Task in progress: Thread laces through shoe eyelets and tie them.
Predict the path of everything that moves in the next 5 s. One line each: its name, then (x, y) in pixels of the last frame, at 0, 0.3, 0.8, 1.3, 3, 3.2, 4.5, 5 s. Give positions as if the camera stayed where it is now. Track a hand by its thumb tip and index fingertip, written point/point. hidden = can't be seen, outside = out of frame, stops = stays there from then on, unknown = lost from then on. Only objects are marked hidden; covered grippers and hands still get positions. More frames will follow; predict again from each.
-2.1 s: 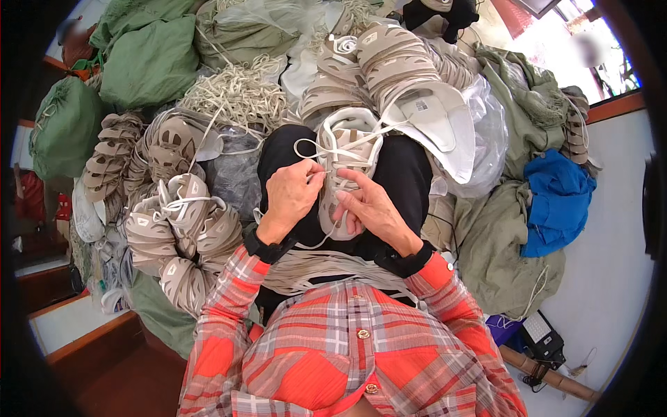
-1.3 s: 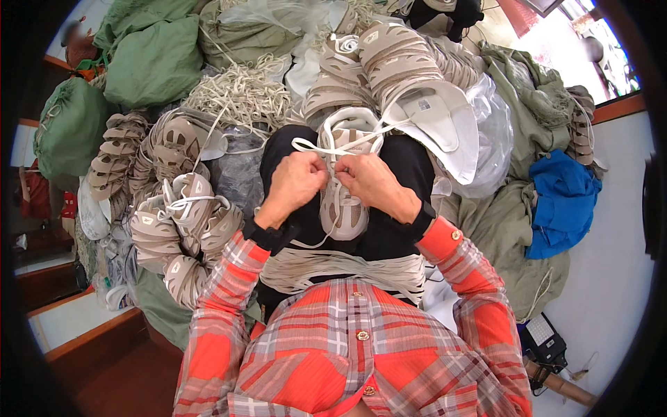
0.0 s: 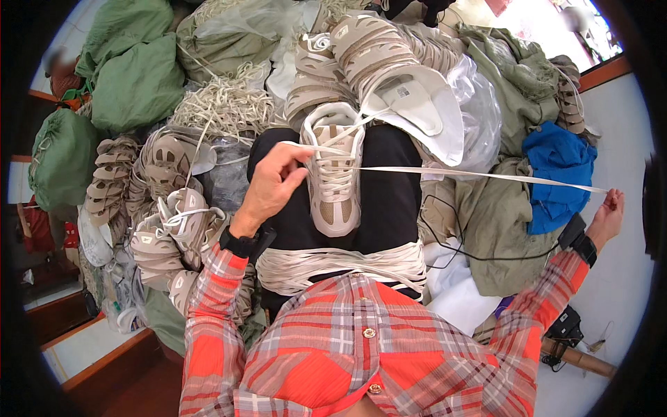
cream flat shoelace: (360, 169) (397, 170) (354, 170) (356, 168) hidden (296, 175) (284, 173) (282, 178)
left hand: (306, 175)/(311, 156) (371, 172)/(374, 164) (320, 180)/(319, 173) (328, 189)/(325, 182) unknown
right hand: (618, 192)/(618, 188) (647, 197)/(646, 194) (638, 159)/(639, 153) (557, 119)/(553, 112) (536, 95)/(528, 84) (400, 153)/(395, 152) (349, 168)/(345, 164) (336, 174)/(328, 155)

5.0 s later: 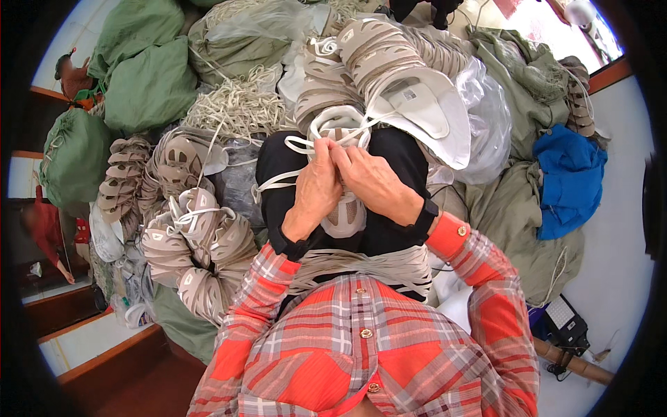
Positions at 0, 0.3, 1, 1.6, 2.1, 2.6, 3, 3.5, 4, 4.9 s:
cream flat shoelace: (292, 177) (331, 169) (336, 172) (365, 203) (356, 204) (354, 203) (357, 198) (350, 180) (313, 162) (331, 189)
left hand: (339, 167)/(331, 145) (323, 181)/(314, 178) (304, 219)/(305, 214) (394, 232)/(396, 227) (345, 174)/(345, 158) (337, 170)/(351, 162) (351, 158)/(349, 162) (286, 151)/(294, 153) (71, 162)/(66, 161) (309, 160)/(309, 159)
right hand: (345, 175)/(337, 156) (406, 178)/(397, 164) (418, 185)/(427, 193) (571, 206)/(572, 195) (372, 174)/(373, 171) (374, 175)/(371, 166) (366, 174)/(367, 163) (375, 208)/(381, 205) (356, 163)/(352, 156) (336, 165)/(337, 156)

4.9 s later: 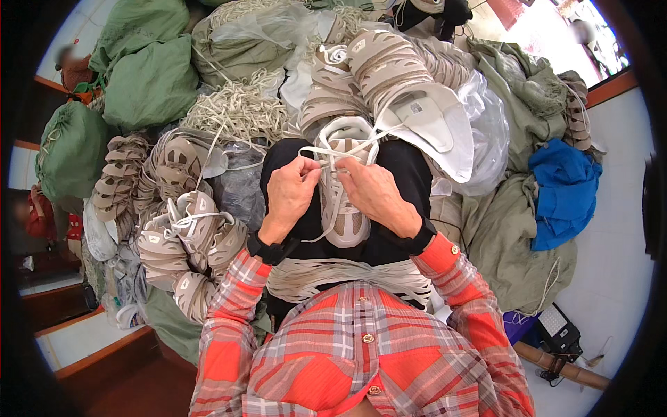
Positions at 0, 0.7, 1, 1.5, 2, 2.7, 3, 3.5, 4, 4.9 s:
cream flat shoelace: (336, 200) (334, 199) (336, 193) (337, 178) (360, 167) (393, 205) (364, 190) (359, 186) (367, 197) (348, 181)
left hand: (315, 170)/(314, 168) (320, 171)/(318, 174) (315, 176)/(313, 186) (266, 179)/(280, 165) (301, 176)/(310, 169) (375, 201)/(382, 198) (348, 161)/(352, 152) (340, 168)/(342, 162) (364, 163)/(358, 159) (344, 140)/(339, 137)
right hand: (342, 176)/(342, 167) (340, 169)/(331, 165) (365, 153)/(365, 146) (452, 119)/(443, 117) (562, 128)/(557, 119) (554, 187)/(550, 176) (397, 170)/(395, 167) (385, 177)/(383, 171) (380, 175)/(381, 171) (362, 183)/(371, 181)

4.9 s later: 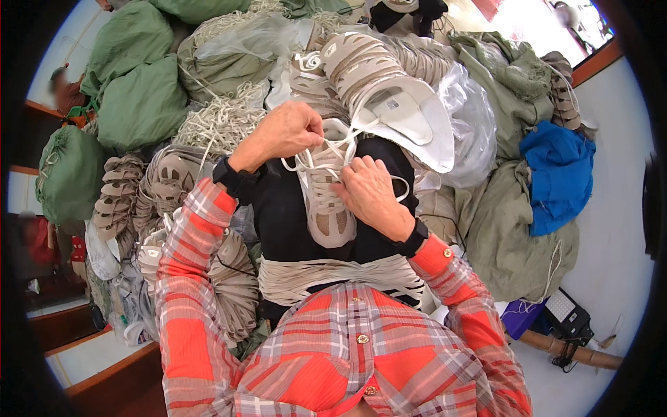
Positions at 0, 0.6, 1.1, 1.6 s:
left hand: (320, 143)/(316, 141) (210, 166)/(214, 170) (181, 179)/(178, 177) (245, 185)/(244, 178)
right hand: (343, 183)/(351, 181) (367, 213)/(368, 208) (359, 187)/(362, 184) (347, 205)/(346, 189)

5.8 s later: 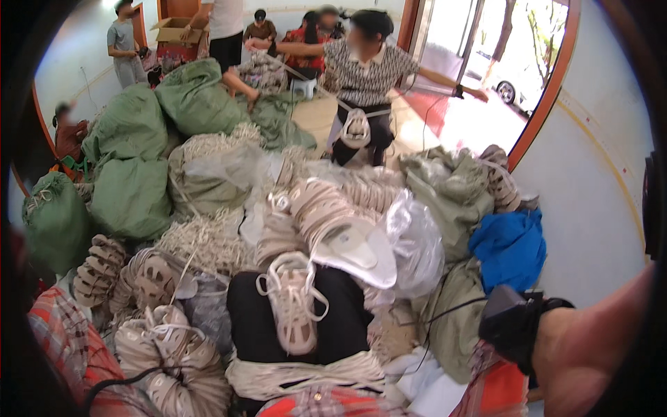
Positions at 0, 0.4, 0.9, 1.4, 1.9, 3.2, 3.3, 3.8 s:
left hand: (151, 194)/(170, 162) (155, 204)/(175, 176) (272, 263)/(268, 257) (286, 271)/(278, 266) (287, 267)/(285, 259) (277, 282)/(284, 271) (278, 285)/(287, 270) (286, 296)/(259, 281)

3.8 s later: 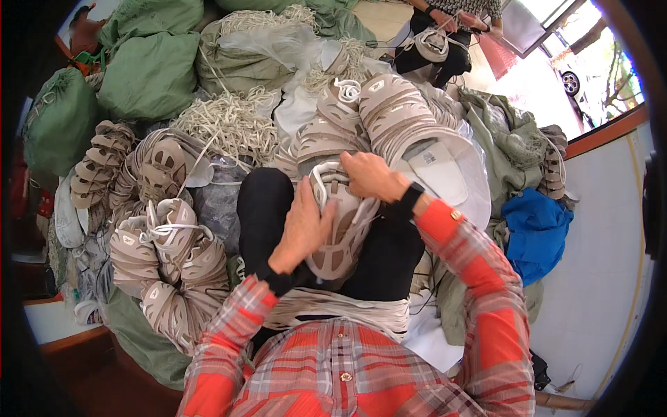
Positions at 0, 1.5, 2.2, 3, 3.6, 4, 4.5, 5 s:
stack of unlaced beige uppers: (342, 219) (343, 216) (341, 219) (338, 222) (351, 225) (388, 224) (347, 212) (346, 222)
left hand: (334, 204)/(303, 178) (340, 191)/(324, 156) (325, 203)/(325, 172) (318, 214)/(312, 184) (306, 225)/(301, 199) (331, 215)/(327, 174) (314, 221)/(322, 203) (334, 188)/(332, 162)
right hand: (353, 179)/(351, 167) (348, 289)/(337, 260) (348, 193)/(347, 176) (341, 224)/(339, 209) (376, 206)/(356, 174) (401, 198)/(403, 170) (355, 163)/(356, 153) (354, 173)/(359, 156)

